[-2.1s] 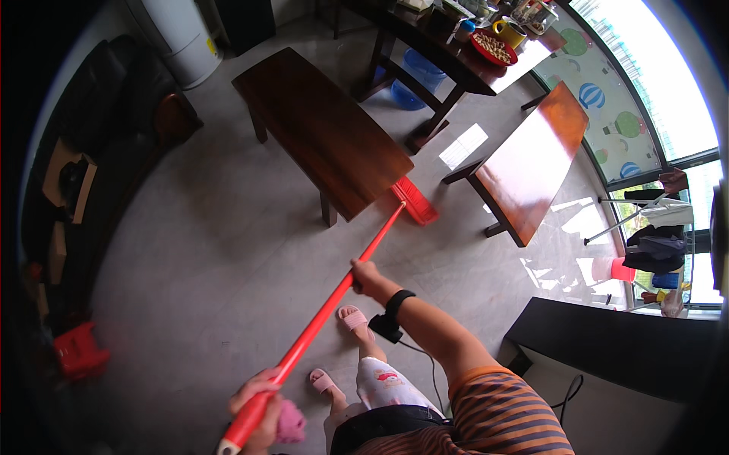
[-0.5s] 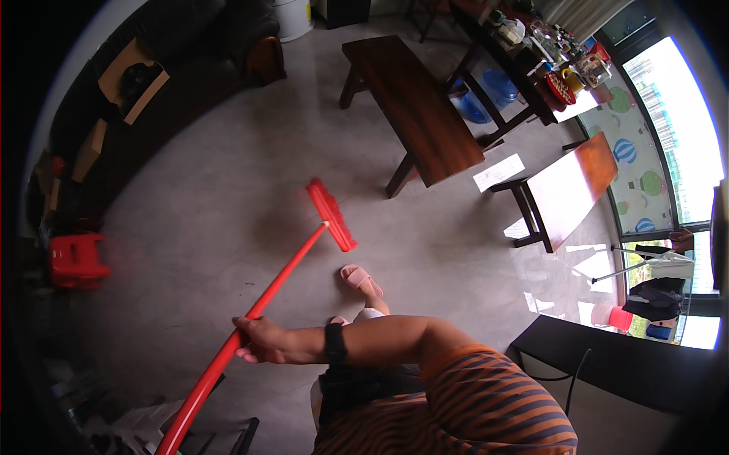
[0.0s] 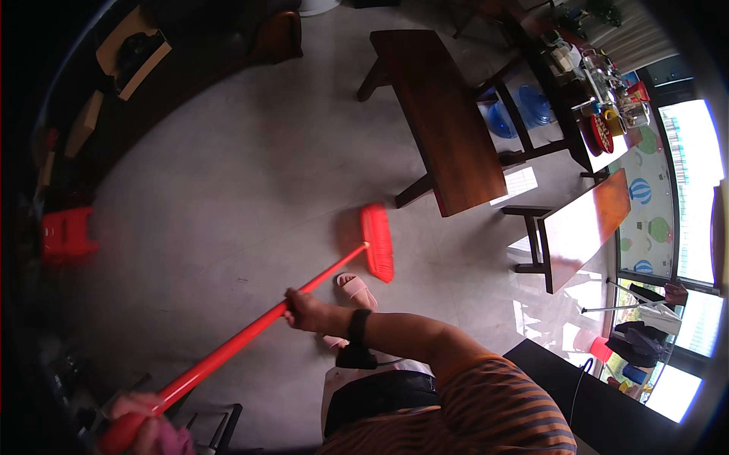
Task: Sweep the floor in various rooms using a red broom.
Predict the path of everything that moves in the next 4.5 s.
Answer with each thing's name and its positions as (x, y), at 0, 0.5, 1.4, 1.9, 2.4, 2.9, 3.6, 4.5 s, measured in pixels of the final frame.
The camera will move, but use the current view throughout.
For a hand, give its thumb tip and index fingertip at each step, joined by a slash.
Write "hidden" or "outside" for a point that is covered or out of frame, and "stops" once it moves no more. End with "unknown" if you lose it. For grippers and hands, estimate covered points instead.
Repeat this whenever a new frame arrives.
red broom: (287, 305) (289, 212) (220, 208) (288, 38) outside outside outside outside
pink cloth: (171, 438) (210, 368) (132, 121) outside outside outside outside outside
left hand: (148, 423)/(144, 416) (190, 344)/(187, 334) unknown
right hand: (284, 293)/(284, 304) (312, 184)/(311, 201) (205, 231)/(202, 252) (287, 87)/(287, 94) outside unknown

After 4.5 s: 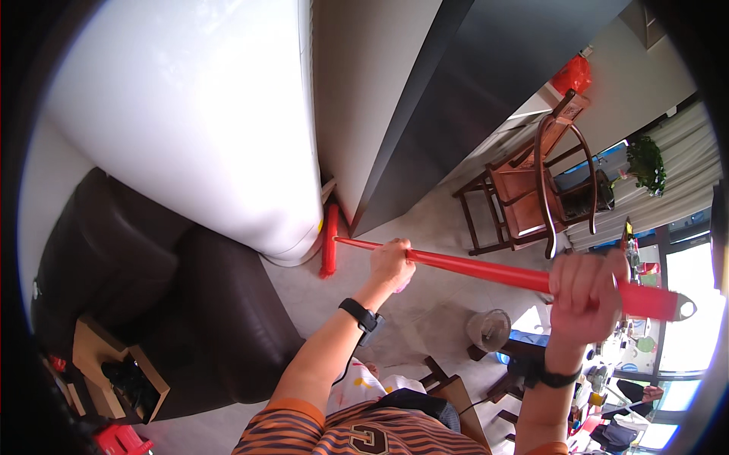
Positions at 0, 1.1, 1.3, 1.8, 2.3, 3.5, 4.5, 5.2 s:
red broom: (439, 260) (577, 292) (602, 315) (637, 277) (614, 262) (609, 307) (605, 370) (551, 425)
pink cloth: (402, 283) (530, 292) (554, 320) hidden hidden hidden (571, 368) (528, 408)
left hand: (408, 254)/(407, 252) (539, 284)/(539, 283) (563, 316)/(562, 316) (612, 285)/(613, 285) (603, 271)/(607, 271) (579, 316)/(579, 318) (574, 382)/(579, 385) (530, 420)/(533, 422)
right hand: (609, 272)/(601, 292) (626, 319)/(626, 325) (655, 340)/(650, 346) (670, 296)/(666, 301) (628, 275)/(628, 275) (652, 324)/(645, 328) (636, 355)/(630, 362) (562, 435)/(561, 435)

